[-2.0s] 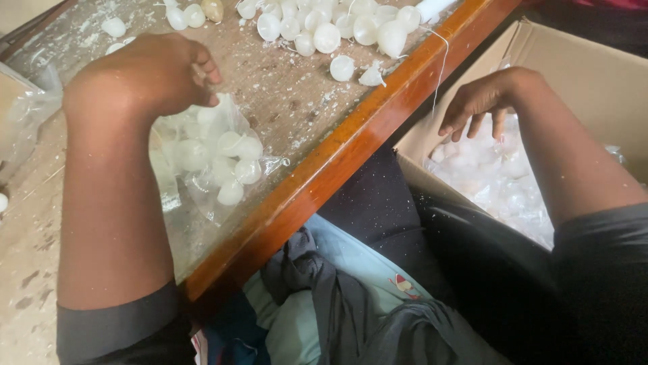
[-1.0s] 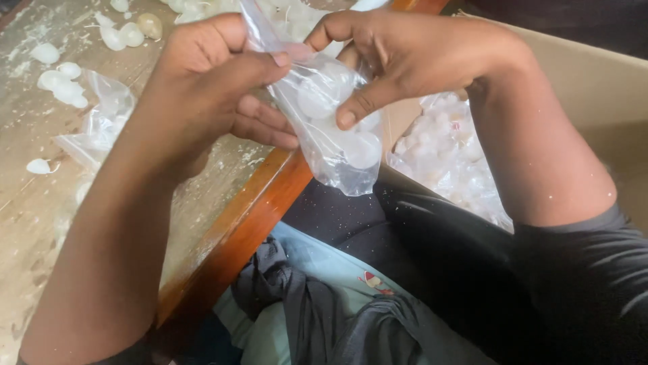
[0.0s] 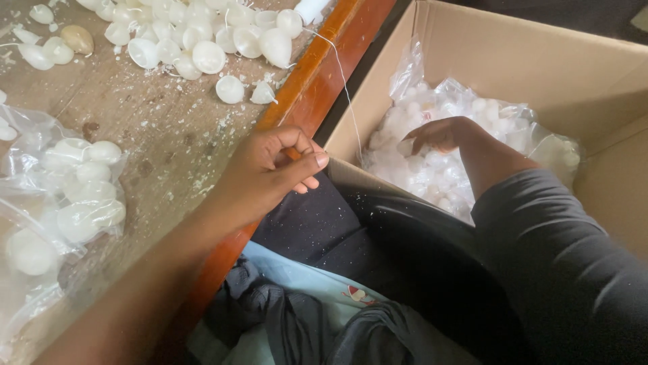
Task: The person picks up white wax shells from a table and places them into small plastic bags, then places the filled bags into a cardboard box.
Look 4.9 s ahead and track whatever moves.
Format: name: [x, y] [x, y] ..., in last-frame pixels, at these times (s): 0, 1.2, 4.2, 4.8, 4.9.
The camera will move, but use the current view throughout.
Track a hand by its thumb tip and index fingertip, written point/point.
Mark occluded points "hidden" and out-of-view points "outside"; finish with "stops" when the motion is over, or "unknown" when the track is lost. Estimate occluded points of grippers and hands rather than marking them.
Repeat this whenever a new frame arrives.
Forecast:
clear bag of white wax shells: [79, 182] [79, 182] [242, 91] [412, 91] [436, 115]
left hand: [322, 157]/[317, 167] [29, 186]/[15, 170] [223, 35]/[216, 34] [214, 96]/[196, 94] [206, 140]/[185, 117]
right hand: [411, 150]/[399, 145] [360, 172]/[316, 169] [245, 88]/[235, 12] [403, 86]/[388, 80] [413, 102]/[409, 103]

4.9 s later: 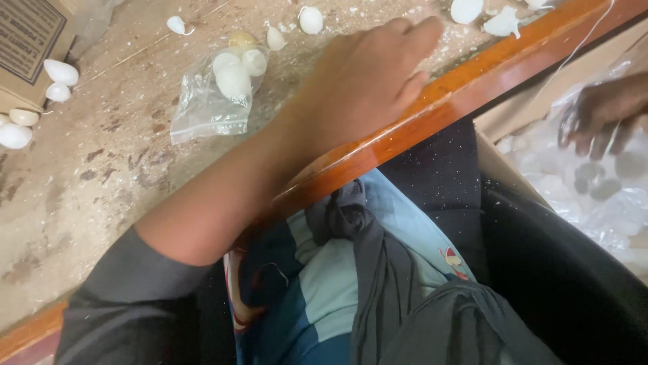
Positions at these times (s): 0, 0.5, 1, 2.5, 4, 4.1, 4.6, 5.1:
zip bag with a few wax shells: [219, 93] [219, 97] [266, 120] [486, 97] outside stops
tan wax shell: [241, 43] [241, 43] [241, 43] [241, 43] [241, 43] [241, 43] [296, 50] [346, 56]
left hand: [420, 71]/[423, 38] [244, 100]/[231, 58] [286, 78]/[268, 42] [386, 103]/[398, 103] [490, 47]/[502, 36] [396, 2]/outside [282, 55]/[256, 53] [322, 52]/[296, 37]
right hand: [575, 141]/[566, 139] [514, 143]/[518, 138] [412, 167]/[384, 153] [530, 37]/[511, 54] [644, 104]/[640, 99] [639, 108]/[645, 102] [570, 173]/[559, 142] [545, 167]/[544, 141]

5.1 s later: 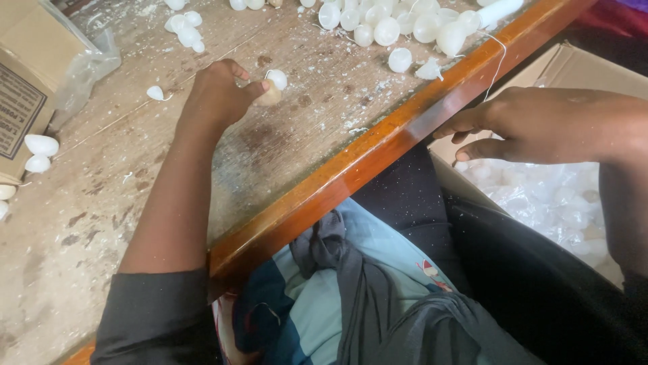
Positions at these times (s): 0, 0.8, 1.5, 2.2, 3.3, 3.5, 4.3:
tan wax shell: [267, 93] [306, 83] [346, 88] [352, 93] [331, 88] stops
small white cup-shaped wax shell: [400, 60] [391, 57] [355, 63] [348, 65] stops
left hand: [268, 90]/[244, 80] [315, 98]/[307, 71] [347, 121]/[350, 74] [348, 107]/[348, 75] [340, 101]/[323, 74] [343, 103]/[333, 73] [99, 63]/[61, 30]
right hand: [465, 159]/[464, 138] [397, 70]/[393, 44] [376, 74]/[370, 65] [383, 70]/[364, 47] [392, 71]/[368, 43] [377, 87]/[365, 69] [393, 120]/[391, 112]

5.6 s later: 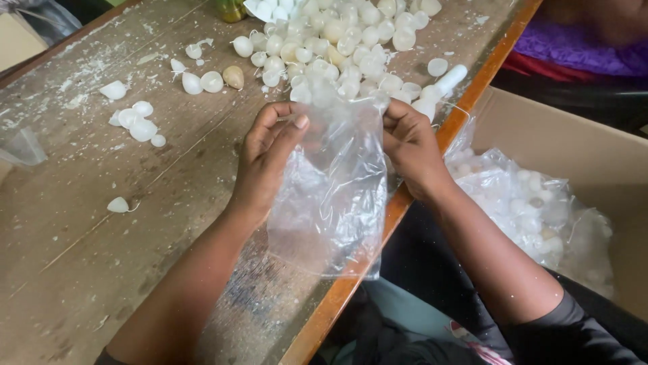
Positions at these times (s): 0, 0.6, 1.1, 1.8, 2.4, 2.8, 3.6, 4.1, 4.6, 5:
clear plastic bag: [329, 185] [372, 227] [411, 265] [344, 134] [363, 172] [368, 203] [364, 177] [362, 160] [349, 177] [346, 167]
large white wax shell: [423, 108] [423, 108] [423, 108] [423, 108] [423, 108] [423, 108] [423, 108] [424, 100] [354, 169] hidden
left hand: [307, 128]/[309, 112] [432, 325]/[436, 277] [410, 218]/[428, 193] [325, 155]/[315, 147] [383, 186]/[356, 104] [381, 256]/[382, 145] [358, 223]/[356, 161] [363, 194]/[339, 128] [357, 190]/[332, 127] [354, 183]/[323, 111]
right hand: [363, 130]/[357, 114] [420, 129]/[401, 130] [448, 132]/[443, 127] [403, 165]/[389, 159] [395, 207]/[354, 198] [406, 210]/[371, 225] [502, 132]/[504, 130] [418, 115]/[428, 94] [365, 178]/[354, 154] [350, 155]/[328, 109]

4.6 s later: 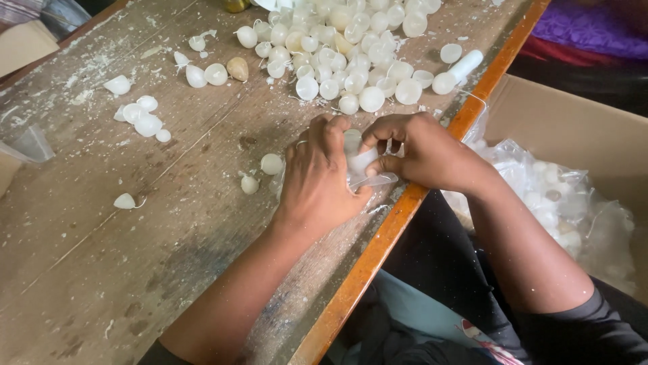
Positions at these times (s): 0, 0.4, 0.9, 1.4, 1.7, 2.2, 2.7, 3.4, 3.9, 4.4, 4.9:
clear plastic bag: [356, 170] [354, 160] [326, 162] [299, 171] [281, 174] [292, 246] [278, 235] [282, 232] [295, 222] [299, 222] [306, 229]
large white wax shell: [361, 162] hidden hidden hidden hidden hidden [279, 234] stops
round white wax shell: [408, 91] [408, 91] [399, 96] [357, 144] [345, 166] [319, 210] [285, 267] stops
round white wax shell: [372, 98] [372, 98] [372, 98] [372, 98] [372, 98] [372, 98] [368, 101] [324, 150] [307, 142] [341, 159] [346, 165]
left hand: [365, 184]/[340, 118] [362, 176]/[332, 102] [361, 186]/[374, 147] [360, 179]/[339, 141] [364, 188]/[345, 139] [352, 191]/[323, 142] [288, 170]/[293, 166] [289, 166]/[293, 170] [299, 160]/[293, 155] [308, 165]/[303, 157] [317, 193]/[317, 182]
right hand: [374, 172]/[362, 147] [359, 147]/[336, 100] [405, 112]/[392, 88] [362, 162]/[356, 133] [350, 145]/[336, 121] [379, 91]/[374, 77] [377, 105]/[367, 83] [335, 151]/[321, 133] [318, 134]/[310, 109] [350, 151]/[333, 146] [364, 149]/[349, 148]

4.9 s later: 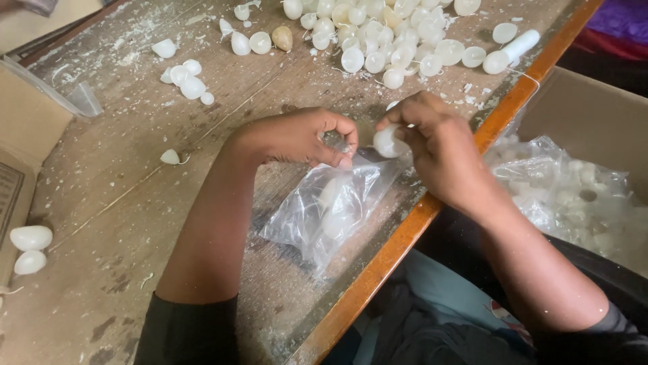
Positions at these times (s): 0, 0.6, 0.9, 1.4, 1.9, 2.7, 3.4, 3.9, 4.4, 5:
tan wax shell: hidden [373, 117] [366, 127] [366, 127] [366, 127] [372, 147] [331, 191] stops
small white cup-shaped wax shell: [401, 111] [401, 111] [401, 111] [401, 111] [401, 111] [401, 111] [413, 118] [368, 153] [354, 190] [354, 190]
clear plastic bag: [332, 208] [330, 205] [332, 208] [329, 211] [329, 210] [327, 212] [325, 211] [326, 220] [322, 220] [321, 213]
round white wax shell: [390, 141] [365, 204] stops
left hand: [347, 173]/[348, 162] [347, 175]/[346, 166] [349, 173]/[347, 164] [341, 182]/[348, 169] [340, 176]/[348, 160] [346, 165]/[344, 163] [350, 167]/[342, 161] [352, 174]/[352, 172] [349, 175]/[356, 166] [346, 175]/[351, 132]
right hand: [401, 131]/[385, 129] [391, 109]/[364, 96] [409, 103]/[398, 103] [364, 154]/[345, 133] [395, 112]/[367, 102] [380, 162]/[364, 129] [398, 135]/[406, 112] [378, 172]/[362, 140] [375, 194]/[361, 192] [401, 102]/[394, 82]

